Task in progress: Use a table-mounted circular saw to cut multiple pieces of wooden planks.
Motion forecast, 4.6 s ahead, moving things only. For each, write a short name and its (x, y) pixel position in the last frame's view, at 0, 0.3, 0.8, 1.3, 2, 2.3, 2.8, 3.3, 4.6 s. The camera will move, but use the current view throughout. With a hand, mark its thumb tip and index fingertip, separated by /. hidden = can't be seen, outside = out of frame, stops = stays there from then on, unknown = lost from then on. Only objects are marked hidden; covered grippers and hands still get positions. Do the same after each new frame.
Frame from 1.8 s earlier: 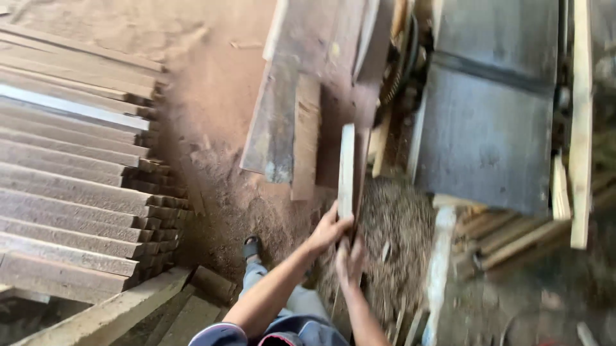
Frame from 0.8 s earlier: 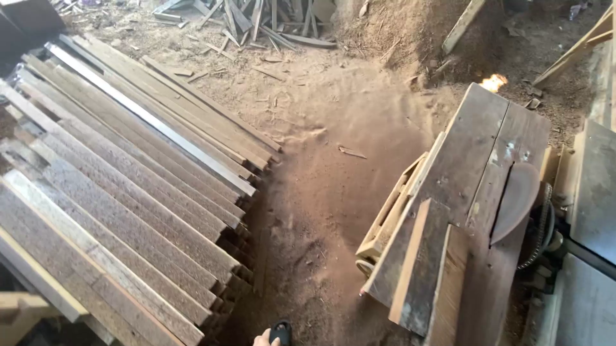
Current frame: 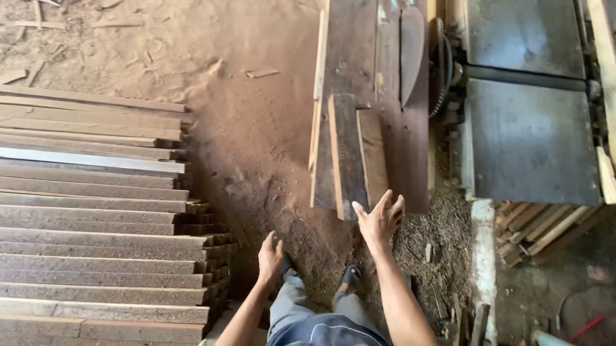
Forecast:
brown wooden plank: (373, 159) (388, 171) (414, 183) (401, 170) (399, 155) (399, 150) (397, 146) (397, 139) (399, 107)
left hand: (282, 242)/(275, 232) (332, 228)/(326, 216) (408, 197)/(395, 183) (407, 196)/(389, 181) (413, 182)/(388, 169) (412, 177)/(386, 163) (412, 170)/(387, 156) (387, 172)/(383, 168) (390, 136)/(386, 132)
right hand: (350, 199)/(383, 184) (387, 213)/(407, 207) (408, 227)/(401, 221) (392, 230)/(409, 217) (380, 208)/(407, 194) (378, 204)/(405, 190) (381, 196)/(406, 182) (381, 188)/(412, 171) (389, 148)/(414, 133)

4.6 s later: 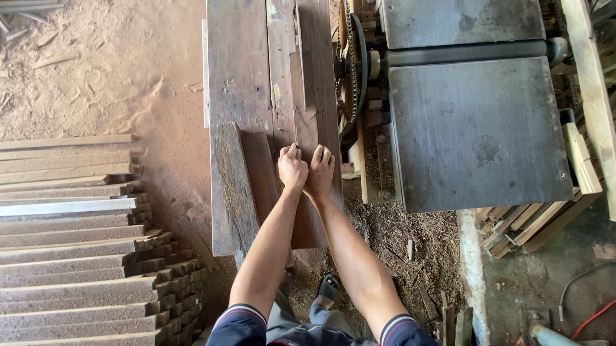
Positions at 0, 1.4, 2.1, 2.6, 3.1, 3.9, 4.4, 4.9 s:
brown wooden plank: (305, 113) (375, 236) (311, 202) (307, 185) (306, 174) (306, 152) (304, 138) (302, 123)
left hand: (298, 150)/(296, 144) (360, 265)/(350, 242) (330, 236)/(295, 216) (325, 217)/(291, 198) (313, 206)/(294, 193) (301, 191)/(297, 179) (300, 176)/(297, 165) (299, 163)/(296, 152)
right hand: (298, 165)/(322, 143) (392, 306)/(434, 301) (304, 268)/(329, 250) (299, 247)/(327, 227) (298, 233)/(326, 215) (297, 213)/(326, 191) (296, 200)/(325, 175) (296, 185)/(324, 161)

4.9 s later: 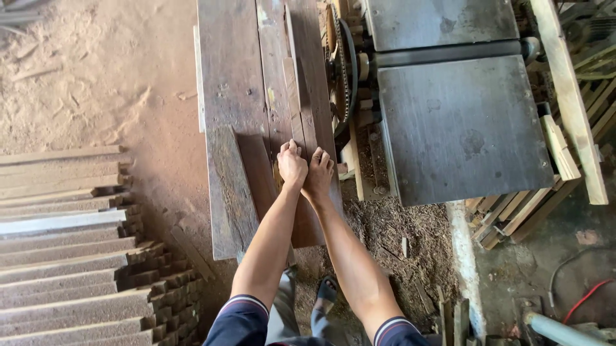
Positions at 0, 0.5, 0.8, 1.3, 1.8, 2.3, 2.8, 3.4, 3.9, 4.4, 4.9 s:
brown wooden plank: (299, 111) (315, 185) (304, 234) (212, 300) hidden hidden hidden hidden hidden hidden hidden
dark brown wooden plank: (256, 175) (256, 175) (256, 175) (256, 175) (256, 175) (256, 175) (256, 175) (299, 222) (318, 225) (311, 186) (310, 174)
left hand: (297, 150)/(293, 140) (315, 227)/(304, 212) (326, 280)/(304, 256) (231, 334)/(213, 319) (215, 328)/(204, 328) (199, 291)/(191, 286) (220, 281)/(212, 272) (291, 275)/(282, 259) (324, 246)/(311, 228) (330, 217)/(296, 192) (328, 205)/(294, 179)
right hand: (295, 171)/(321, 147) (306, 247)/(328, 231) (325, 307)/(330, 278) (275, 316)/(276, 310) (233, 288)/(243, 285) outside (260, 245)/(291, 226) (326, 251)/(331, 256) (313, 283)/(325, 274) (302, 246)/(330, 227) (300, 234)/(328, 214)

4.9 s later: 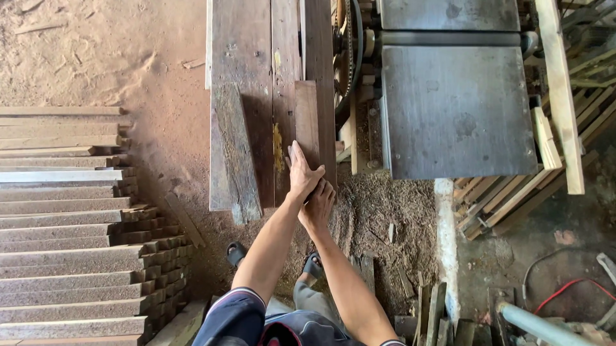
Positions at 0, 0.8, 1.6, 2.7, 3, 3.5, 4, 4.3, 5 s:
dark brown wooden plank: (307, 133) (308, 105) (310, 84) (335, 206) (336, 188) (305, 176) (306, 150) (305, 142) (306, 129)
left hand: (323, 168)/(291, 141) (315, 138)/(290, 118) (303, 129)/(300, 122) (319, 203)/(339, 183) (346, 206)/(325, 192) (321, 196)/(289, 176) (322, 179)/(291, 159) (321, 172)/(291, 154) (303, 162)/(296, 151)
right hand: (294, 195)/(322, 177) (294, 167)/(320, 148) (306, 138)/(326, 122) (370, 242)/(377, 220) (344, 240)/(360, 220) (290, 240)/(323, 219) (298, 211)/(321, 196) (295, 205)/(322, 190) (292, 188)/(320, 175)

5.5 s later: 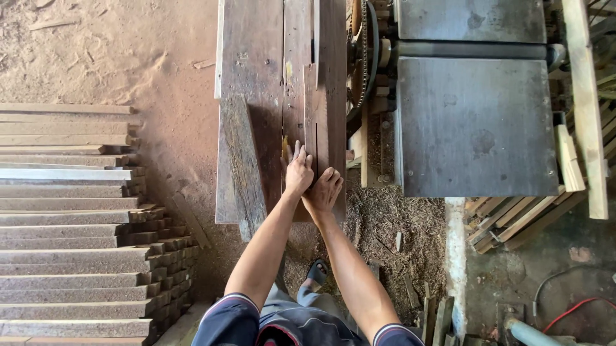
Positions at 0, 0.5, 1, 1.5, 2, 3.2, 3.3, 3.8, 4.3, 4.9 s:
dark brown wooden plank: (316, 121) (315, 111) (315, 99) (313, 93) (322, 203) hidden hidden hidden hidden hidden
left hand: (309, 157)/(303, 145) (310, 146)/(304, 135) (310, 134)/(303, 124) (312, 133)/(303, 121) (324, 242)/(298, 219) (207, 318)/(196, 321) (205, 309)/(197, 313) (179, 272)/(172, 268) (209, 250)/(201, 236) (255, 229)/(244, 214)
right hand: (299, 181)/(328, 169) (301, 171)/(329, 158) (302, 157)/(329, 146) (299, 158)/(330, 144) (322, 267)/(328, 249) (256, 286)/(263, 289) (210, 235)/(220, 244) (122, 226)/(121, 218) (241, 236)/(283, 211) (266, 220)/(281, 213)

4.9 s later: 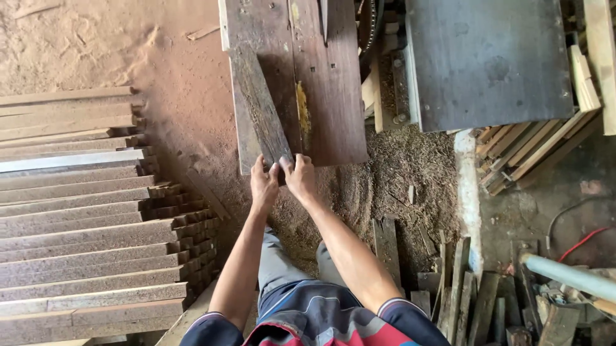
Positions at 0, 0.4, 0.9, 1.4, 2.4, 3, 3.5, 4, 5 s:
weathered grey plank: (262, 111) (261, 114) (261, 116) (255, 122) stops
reddish-brown wooden plank: hidden hidden (294, 109) (312, 137) (326, 105) (327, 94) (325, 82) (322, 65) (326, 36)
left hand: (273, 167)/(260, 156) (272, 167)/(262, 157) (277, 163)/(266, 152) (303, 169)/(291, 151) (342, 131)/(314, 117) (341, 120)/(313, 105) (321, 118)/(311, 108) (316, 109)/(313, 105) (319, 89)/(315, 84)
right hand: (283, 158)/(296, 155) (284, 166)/(296, 161) (300, 172)/(327, 156) (336, 186)/(317, 188) (324, 167)/(346, 151) (320, 155)/(344, 140) (315, 145)/(345, 124) (320, 120)/(342, 101) (320, 86)/(345, 68)

